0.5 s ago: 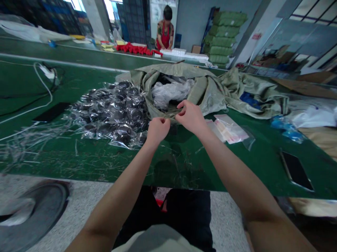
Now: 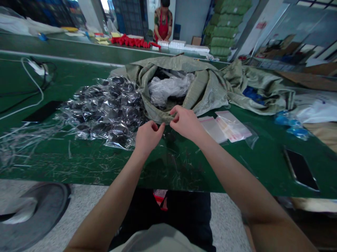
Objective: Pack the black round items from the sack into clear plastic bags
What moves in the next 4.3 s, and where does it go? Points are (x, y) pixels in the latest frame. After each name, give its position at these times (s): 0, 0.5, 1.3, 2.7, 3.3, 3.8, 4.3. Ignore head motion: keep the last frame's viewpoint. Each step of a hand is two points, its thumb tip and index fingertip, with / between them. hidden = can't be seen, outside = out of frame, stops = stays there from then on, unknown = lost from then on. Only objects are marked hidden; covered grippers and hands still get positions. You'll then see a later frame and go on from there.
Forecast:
black round item: (170, 139) (167, 137) (168, 133) (175, 136) stops
clear plastic bag: (169, 136) (168, 132) (168, 128) (176, 133) (175, 134) (174, 133) (175, 131)
left hand: (164, 125)/(159, 131) (165, 118)/(164, 123) (162, 116)/(159, 122) (182, 124)/(178, 125) (181, 125)/(180, 125) (179, 123)/(178, 123) (171, 111)/(171, 111)
right hand: (174, 121)/(170, 116) (179, 117)/(180, 115) (176, 126)/(178, 129) (182, 127)/(179, 126) (182, 127)/(178, 126) (182, 127)/(179, 126) (184, 126)/(182, 127)

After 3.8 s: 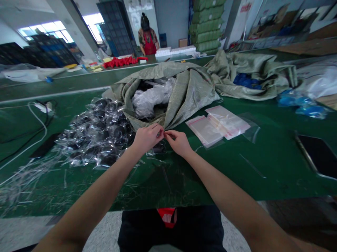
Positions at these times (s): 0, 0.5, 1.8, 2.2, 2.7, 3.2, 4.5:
left hand: (161, 132)/(161, 133) (150, 122)/(150, 122) (157, 138)/(157, 138) (155, 136)/(155, 141) (155, 141)/(154, 138) (151, 138)/(150, 140) (156, 148)/(155, 150)
right hand: (165, 136)/(162, 135) (167, 134)/(165, 136) (173, 128)/(173, 128) (168, 134)/(170, 133) (168, 138)/(168, 135) (172, 138)/(170, 138) (171, 144)/(172, 135)

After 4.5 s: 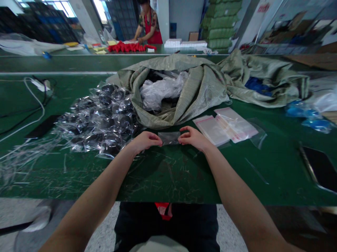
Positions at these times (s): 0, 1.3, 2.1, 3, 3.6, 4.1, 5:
black round item: (170, 139) (168, 138) (102, 83) hidden hidden hidden hidden
clear plastic bag: (170, 139) (168, 138) (101, 81) hidden hidden hidden hidden
clear plastic bag: hidden hidden (211, 129) (209, 125) (197, 123) (181, 136) (185, 126)
left hand: (164, 143)/(162, 145) (164, 140)/(160, 142) (107, 89)/(106, 89) (180, 106)/(176, 105) (174, 143)/(175, 136) (178, 123)/(176, 127) (189, 128)/(186, 126)
right hand: (179, 141)/(180, 132) (177, 139)/(176, 131) (200, 124)/(202, 121) (209, 127)/(205, 128) (198, 116)/(200, 119) (186, 124)/(188, 125) (190, 121)/(189, 123)

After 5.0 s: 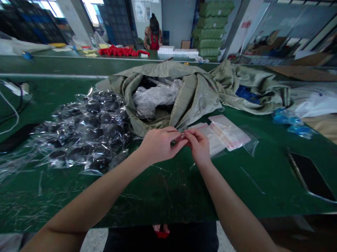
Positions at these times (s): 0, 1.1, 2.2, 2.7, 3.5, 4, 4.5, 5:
black round item: hidden hidden (169, 141) (178, 131) (177, 131) (177, 130) stops
clear plastic bag: (182, 139) (179, 138) (156, 114) (155, 121) (159, 119) (161, 119) (165, 118) (168, 121)
left hand: (185, 141)/(182, 138) (172, 128)/(171, 129) (151, 112)/(149, 114) (165, 130)/(164, 129) (169, 129)/(168, 130) stops
right hand: (186, 132)/(185, 134) (185, 136)/(186, 139) (170, 145)/(168, 138) (175, 138)/(182, 126) (172, 137)/(179, 128) (174, 138)/(178, 125) (177, 136)/(181, 126) (178, 137)/(188, 123)

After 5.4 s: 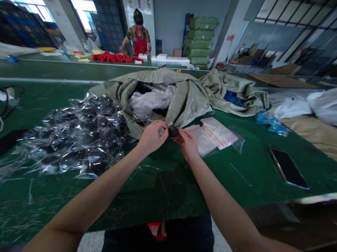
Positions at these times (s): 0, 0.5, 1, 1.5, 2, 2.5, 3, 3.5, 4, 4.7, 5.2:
black round item: (173, 131) (174, 134) (167, 122) (159, 132) (158, 133) (159, 133) (160, 139) (160, 145) (158, 145) (161, 143) (167, 139)
clear plastic bag: (162, 121) (161, 122) (165, 121) (159, 130) (158, 131) (160, 129) (158, 134) (160, 143) (158, 141) (156, 136) (164, 138)
left hand: (167, 130)/(167, 131) (167, 130)/(167, 132) (157, 118)/(156, 121) (150, 126)/(149, 128) (148, 128)/(149, 129) (149, 123)/(149, 126) (156, 132)/(153, 127) (154, 136)/(155, 138) (156, 133)/(156, 136) (149, 128)/(150, 132) (156, 140)/(157, 139)
right hand: (179, 130)/(178, 129) (177, 131)/(176, 133) (173, 114)/(171, 120) (166, 125)/(167, 130) (168, 120)/(169, 125) (166, 114)/(167, 119) (162, 122)/(164, 126) (171, 139)/(173, 144) (155, 152)/(158, 154) (166, 137)/(167, 140) (172, 132)/(175, 135)

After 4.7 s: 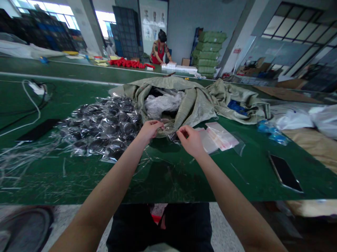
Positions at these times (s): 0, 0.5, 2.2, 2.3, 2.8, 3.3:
black round item: (173, 137) (179, 134) (175, 141) (174, 141) (177, 136) (176, 137)
clear plastic bag: (170, 131) (177, 132) stops
left hand: (165, 124)/(164, 128) (171, 134)/(170, 134) unknown
right hand: (179, 132)/(179, 135) (185, 127)/(187, 131) (181, 141)/(182, 143) (180, 140)/(181, 141) (184, 131)/(184, 134) (183, 131)/(182, 135)

